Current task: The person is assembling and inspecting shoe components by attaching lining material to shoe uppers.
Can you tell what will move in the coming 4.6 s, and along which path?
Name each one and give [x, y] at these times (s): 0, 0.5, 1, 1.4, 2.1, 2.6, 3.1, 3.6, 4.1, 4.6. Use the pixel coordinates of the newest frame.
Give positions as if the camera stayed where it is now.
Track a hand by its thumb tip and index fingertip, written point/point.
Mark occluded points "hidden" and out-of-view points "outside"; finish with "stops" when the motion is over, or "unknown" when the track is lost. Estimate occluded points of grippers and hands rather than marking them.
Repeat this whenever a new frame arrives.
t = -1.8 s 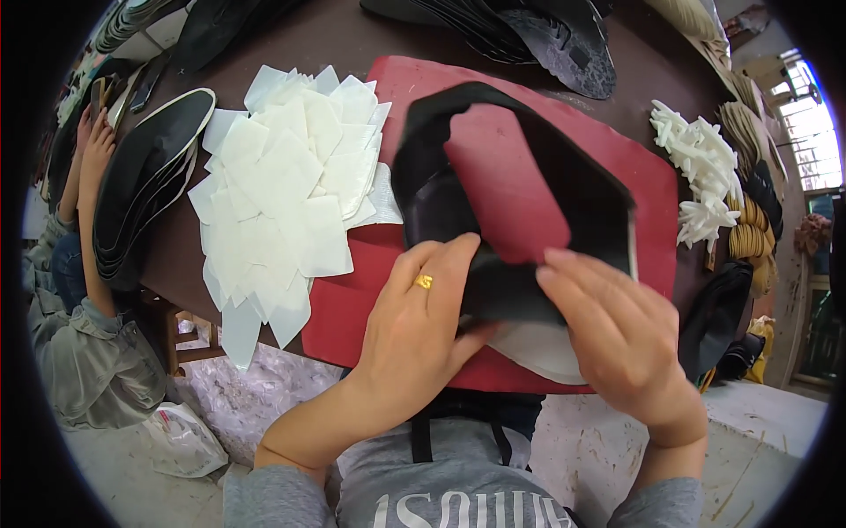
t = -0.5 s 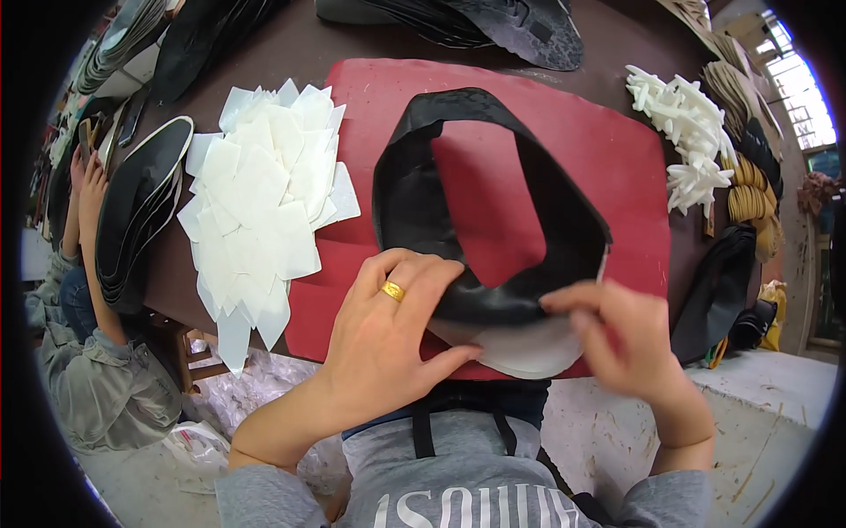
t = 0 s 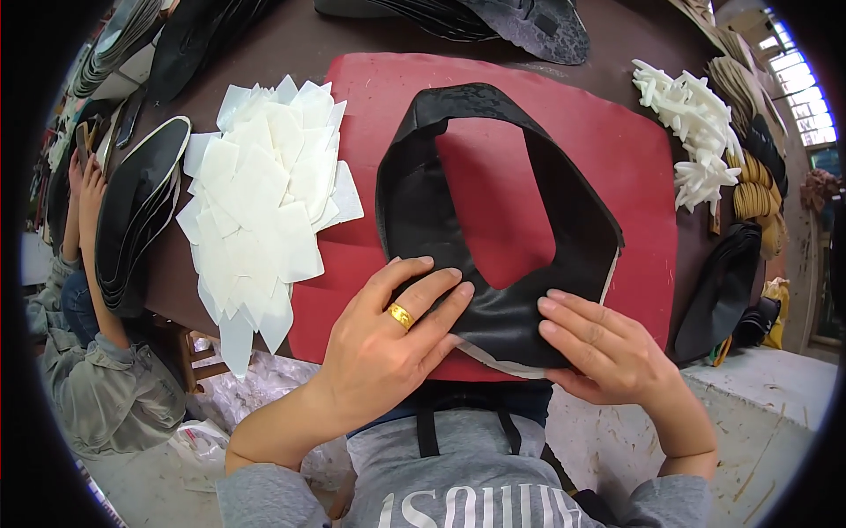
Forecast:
black shoe upper with black lining: [496, 231] [507, 255] [505, 250] [504, 251] [497, 257] [500, 258] [513, 247] [517, 230] [515, 261] [580, 226]
left hand: [444, 333]/[472, 294] [442, 354]/[464, 318] [462, 360]/[471, 311] [461, 358]/[461, 315] [403, 369]/[434, 345] [516, 397]/[540, 323] [470, 409]/[501, 383] [400, 316]/[422, 279] [413, 341]/[444, 315] [409, 313]/[435, 283]
right hand: [557, 355]/[541, 324] [540, 365]/[528, 348] [564, 323]/[552, 305] [563, 355]/[548, 314] [552, 413]/[531, 361] [589, 280]/[607, 266] [597, 212]/[623, 177] [479, 390]/[478, 342] [501, 368]/[534, 297] [486, 338]/[494, 297]

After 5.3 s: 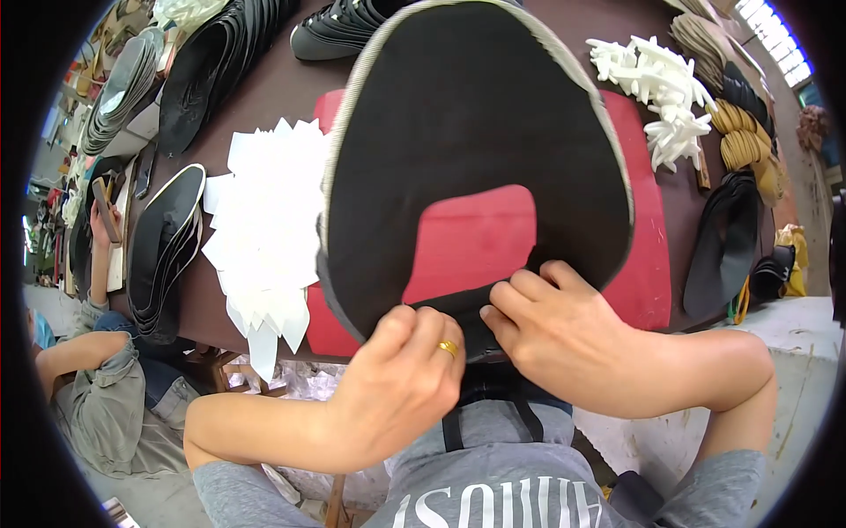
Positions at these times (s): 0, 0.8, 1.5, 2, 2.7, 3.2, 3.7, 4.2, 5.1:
black shoe upper with black lining: [473, 178] [542, 193] [453, 114] [403, 217] [473, 163] [456, 175] [445, 178] [443, 161] [491, 142]
left hand: [426, 341]/[434, 322] [429, 355]/[439, 330] [493, 332]/[495, 311] [336, 287]/[347, 245] [338, 295]/[359, 327] [348, 291]/[372, 321] [353, 294]/[374, 312] [351, 301]/[370, 316] [474, 322]/[487, 301]
right hand: [523, 331]/[505, 308] [526, 339]/[497, 313] [526, 314]/[538, 290] [453, 327]/[460, 300] [479, 373]/[470, 384] [520, 375]/[505, 383] [536, 365]/[525, 371] [500, 354]/[481, 350] [517, 240]/[514, 234]

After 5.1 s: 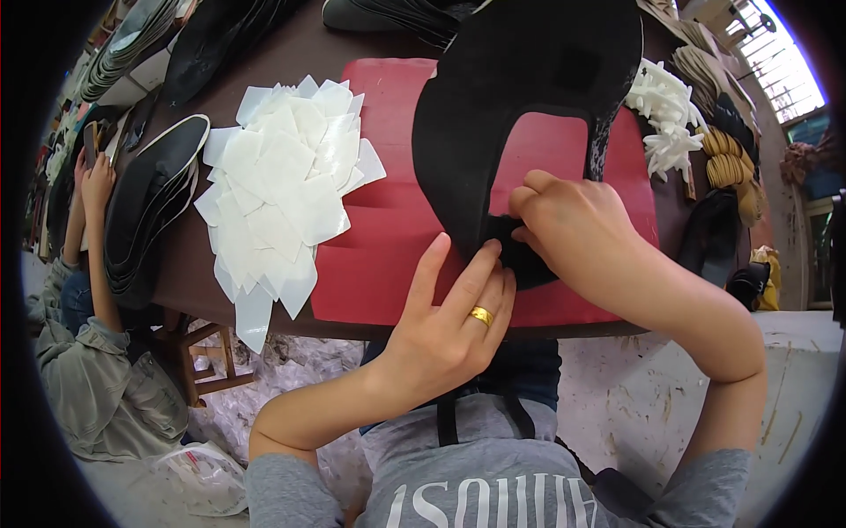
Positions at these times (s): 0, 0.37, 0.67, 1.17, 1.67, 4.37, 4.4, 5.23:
black shoe upper with black lining: [522, 125] [497, 131] [480, 130] [489, 140] [525, 156] [552, 141] [554, 142] [562, 149]
left hand: [487, 298]/[504, 277] [487, 300]/[503, 280] [489, 301]/[498, 277] [490, 300]/[496, 276] [502, 299]/[516, 273] [506, 275]/[530, 257] [505, 276]/[530, 256] [510, 271]/[536, 242]
right hand: [533, 221]/[532, 215] [534, 229]/[536, 225] [519, 230]/[515, 219] [535, 247]/[521, 225] [551, 257]/[534, 228] [548, 231]/[549, 212] [548, 231]/[550, 212] [562, 211]/[568, 198]

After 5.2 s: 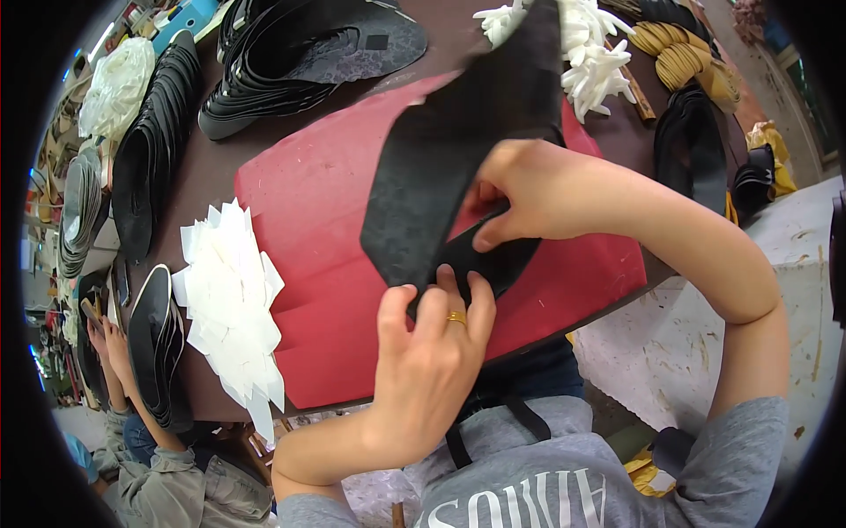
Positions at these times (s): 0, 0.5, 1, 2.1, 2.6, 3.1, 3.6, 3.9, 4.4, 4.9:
black shoe upper with black lining: [456, 165] [468, 165] [408, 138] [360, 194] [381, 197] [233, 288] [285, 402] [290, 407] [274, 431] [317, 442]
left hand: [449, 315]/[462, 279] [447, 320]/[460, 282] [442, 323]/[451, 296] [431, 335]/[442, 314] [364, 396]/[363, 381] [380, 310]/[423, 312] [408, 320]/[414, 310] [395, 324]/[394, 316] [382, 329]/[383, 341] [365, 344]/[378, 349]
right hand: [487, 228]/[489, 210] [479, 227]/[482, 210] [481, 285]/[472, 264] [509, 283]/[488, 275] [492, 301]/[476, 310] [469, 327]/[446, 342] [452, 319]/[471, 331] [443, 315]/[464, 332] [423, 332]/[432, 337] [424, 328]/[433, 328]

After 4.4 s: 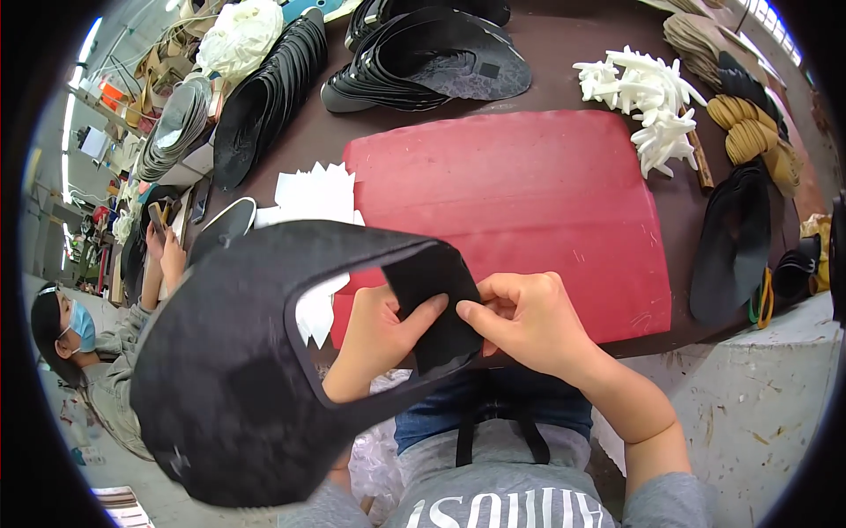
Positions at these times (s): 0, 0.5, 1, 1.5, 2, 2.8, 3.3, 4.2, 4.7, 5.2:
black shoe upper with black lining: [304, 350] [339, 374] [372, 376] [438, 326] [477, 187] [463, 199] [474, 199] [496, 189] [427, 212] [437, 227]
left hand: [435, 295]/[431, 308] [415, 304]/[424, 315] [439, 341]/[445, 323] [486, 343]/[489, 324] [461, 331]/[461, 312] [460, 328]/[467, 306] [457, 330]/[460, 316] [486, 332]/[492, 318] [453, 308]/[456, 281] [342, 285]/[363, 269]
right hand: [471, 303]/[476, 313] [472, 302]/[478, 307] [459, 291]/[470, 306] [556, 230]/[554, 236] [526, 316]/[507, 290] [519, 311]/[505, 293] [530, 316]/[519, 301] [533, 339]/[541, 339] [561, 289]/[571, 247] [457, 327]/[451, 297]

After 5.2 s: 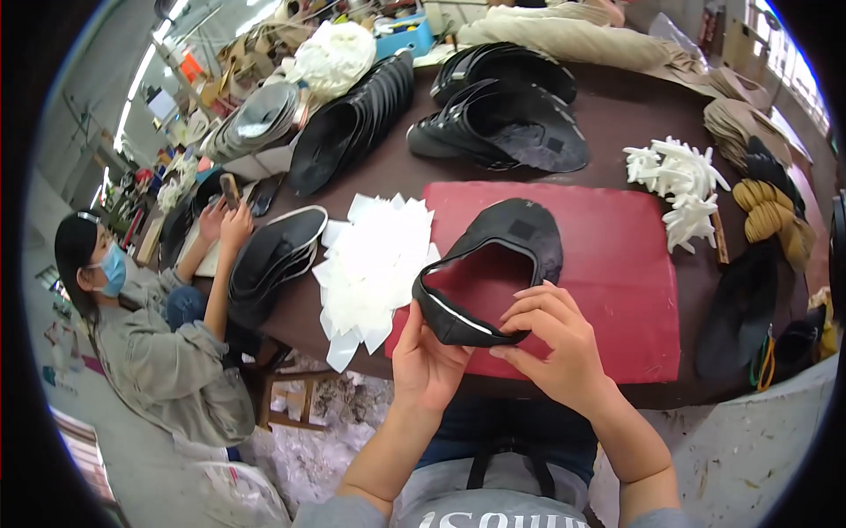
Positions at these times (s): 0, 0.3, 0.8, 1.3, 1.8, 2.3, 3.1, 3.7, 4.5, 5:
black shoe upper with black lining: [492, 271] [484, 281] [290, 205] [284, 246] stops
black shoe upper with pale heel strip: [512, 125] [512, 125] [512, 125] [512, 125] [512, 122] [535, 237] [515, 274] [515, 274] [566, 240] [563, 228]
white notched stiffener sheet: hidden hidden hidden hidden [393, 270] [393, 270] [384, 275] [442, 327] [614, 343] [573, 282]
left hand: [404, 302]/[429, 291] [394, 304]/[416, 312] [213, 253]/[236, 237] [271, 304]/[257, 304] [317, 257]/[312, 239] [350, 311]/[349, 294] [387, 299]/[376, 271] [432, 379]/[408, 315] [539, 302]/[555, 251] [528, 301]/[565, 252]
right hand: [499, 352]/[502, 324] [494, 376]/[497, 348] [589, 322]/[586, 310] [549, 304]/[546, 299] [548, 163]/[540, 147] [535, 182]/[509, 174] [427, 273]/[417, 273] [487, 321]/[470, 294] [629, 293]/[649, 262] [599, 287]/[628, 254]

